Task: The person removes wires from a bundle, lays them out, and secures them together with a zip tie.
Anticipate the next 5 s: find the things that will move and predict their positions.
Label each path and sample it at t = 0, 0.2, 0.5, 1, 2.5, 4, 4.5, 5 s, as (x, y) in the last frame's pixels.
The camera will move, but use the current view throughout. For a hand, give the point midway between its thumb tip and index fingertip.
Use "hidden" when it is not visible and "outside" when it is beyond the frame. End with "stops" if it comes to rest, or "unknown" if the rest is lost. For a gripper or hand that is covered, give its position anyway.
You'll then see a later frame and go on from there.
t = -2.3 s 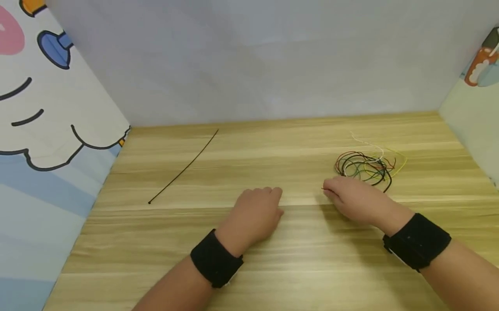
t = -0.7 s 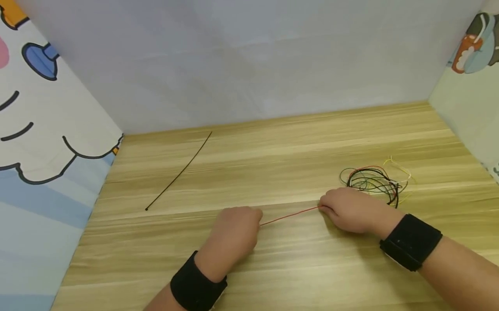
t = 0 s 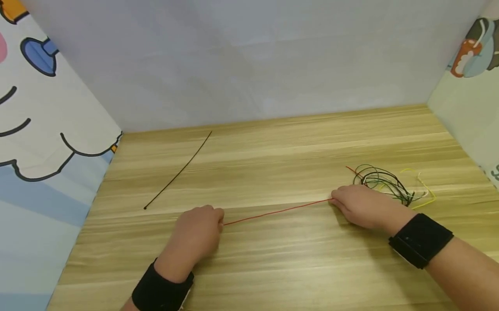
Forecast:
red wire: (300, 206) (288, 209) (275, 211) (264, 212) (235, 183) (242, 190) stops
white wire: (423, 187) (425, 187) (424, 189) (435, 193) (429, 194) stops
green wire: (374, 175) (375, 175) (375, 174) (383, 171) stops
yellow wire: (421, 197) (423, 198) (423, 199) (433, 203) (434, 201) (434, 201) (434, 201) (439, 206)
left hand: (220, 223) (210, 226) (196, 230) (180, 228) (189, 226) (196, 229) (207, 221) (280, 234)
right hand: (325, 203) (327, 202) (328, 200) (336, 199) (265, 239) (317, 216) (355, 200) unknown

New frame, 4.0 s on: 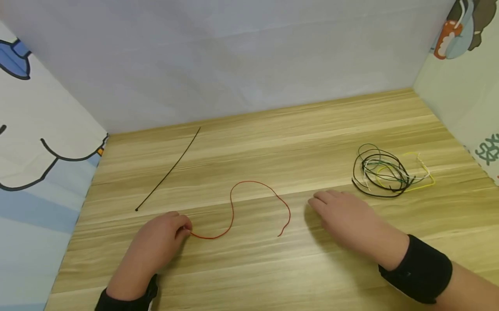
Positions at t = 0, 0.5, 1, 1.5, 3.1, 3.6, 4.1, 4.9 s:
thick black wire: (380, 173) (383, 167) (379, 168) (374, 169) (329, 200) (302, 191) (266, 190) (252, 195)
white wire: (417, 177) (417, 177) (416, 179) (415, 182) (392, 180) hidden hidden (339, 158)
thin black wire: hidden hidden hidden hidden (354, 163) (360, 151) (353, 149) (348, 148)
green wire: (374, 162) (374, 162) (373, 161) (372, 160) (359, 166) (371, 158) (367, 155) (366, 153)
yellow wire: (421, 184) (421, 184) (426, 188) (432, 191) (409, 184) (408, 175) stops
left hand: (192, 227) (202, 219) (276, 226) (332, 201) (261, 215) (219, 209) (174, 212) (157, 212)
right hand: (311, 206) (347, 187) unknown

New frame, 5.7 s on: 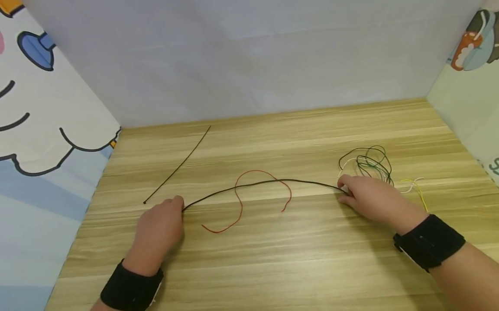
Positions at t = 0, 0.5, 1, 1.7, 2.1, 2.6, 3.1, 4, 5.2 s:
white wire: (348, 163) (348, 163) (342, 170) (339, 168) (326, 189) (323, 195) (320, 202) (299, 189) (264, 197)
thin black wire: (359, 149) (359, 149) (359, 149) (346, 177) (386, 228) (380, 237) (377, 237) (360, 204) (395, 187)
green wire: (373, 162) (373, 162) (373, 162) (387, 204) (392, 177) (380, 183) (375, 182) (414, 171) (407, 175)
yellow wire: (416, 187) (416, 187) (416, 187) (416, 187) (411, 195) (404, 201) (389, 229) stops
left hand: (180, 209) (188, 214) (205, 209) (232, 207) (277, 204) (313, 202) (300, 208) (220, 204) (205, 207)
right hand: (329, 193) (343, 190) (341, 170) (335, 170) (324, 189) (315, 202) (316, 204) (346, 192) (322, 180)

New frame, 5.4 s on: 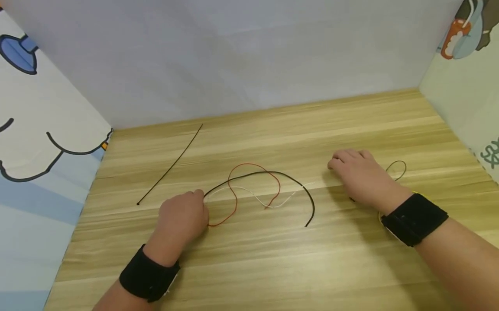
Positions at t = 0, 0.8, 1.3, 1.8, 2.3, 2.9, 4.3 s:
thin black wire: (378, 183) (351, 196) (346, 200) (329, 204) (380, 197) (310, 206) (269, 196)
green wire: (398, 164) (398, 164) (399, 168) (393, 178) (385, 184) (364, 181) (359, 171)
yellow wire: (380, 219) (380, 219) (380, 219) (419, 199) (416, 201) (389, 231) (389, 231)
left hand: (200, 204) (227, 204) (247, 204) (272, 213) (306, 211) (286, 212) (174, 210)
right hand: (328, 171) (340, 184) (339, 188) (325, 199) (313, 206) (318, 206) (339, 189)

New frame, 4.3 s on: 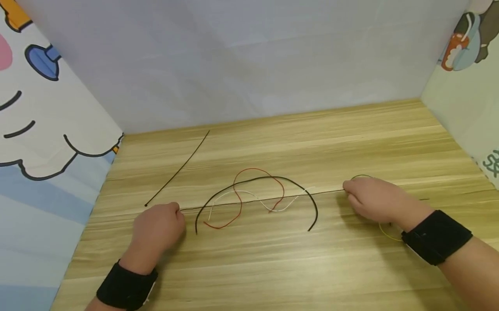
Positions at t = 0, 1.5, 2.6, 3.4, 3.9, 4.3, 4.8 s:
thin black wire: (273, 199) (255, 194) (257, 237) stops
green wire: (362, 176) hidden (370, 188) (363, 188) (359, 189) (355, 198) (342, 187)
left hand: (180, 211) (158, 213) (177, 209) (205, 208) (239, 203) (277, 206) (320, 214)
right hand: (342, 194) (338, 184) (367, 192) (363, 179) (350, 169) (345, 184) (346, 195)

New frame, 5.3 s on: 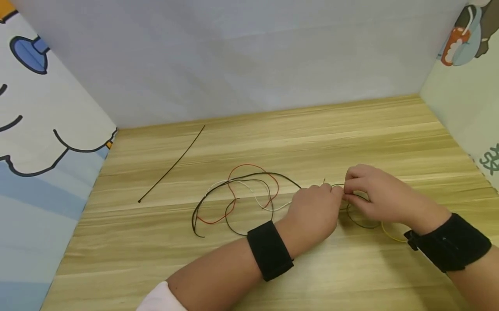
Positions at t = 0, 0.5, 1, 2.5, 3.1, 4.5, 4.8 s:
green wire: (343, 192) (333, 197) (321, 193) (255, 186) (256, 185) (277, 190) (277, 190)
left hand: (328, 198) (317, 199) (286, 198) (167, 199) (160, 200) (192, 205) (195, 196)
right hand: (337, 198) (331, 197) (335, 195) (330, 182) (345, 173) (348, 178) (366, 177)

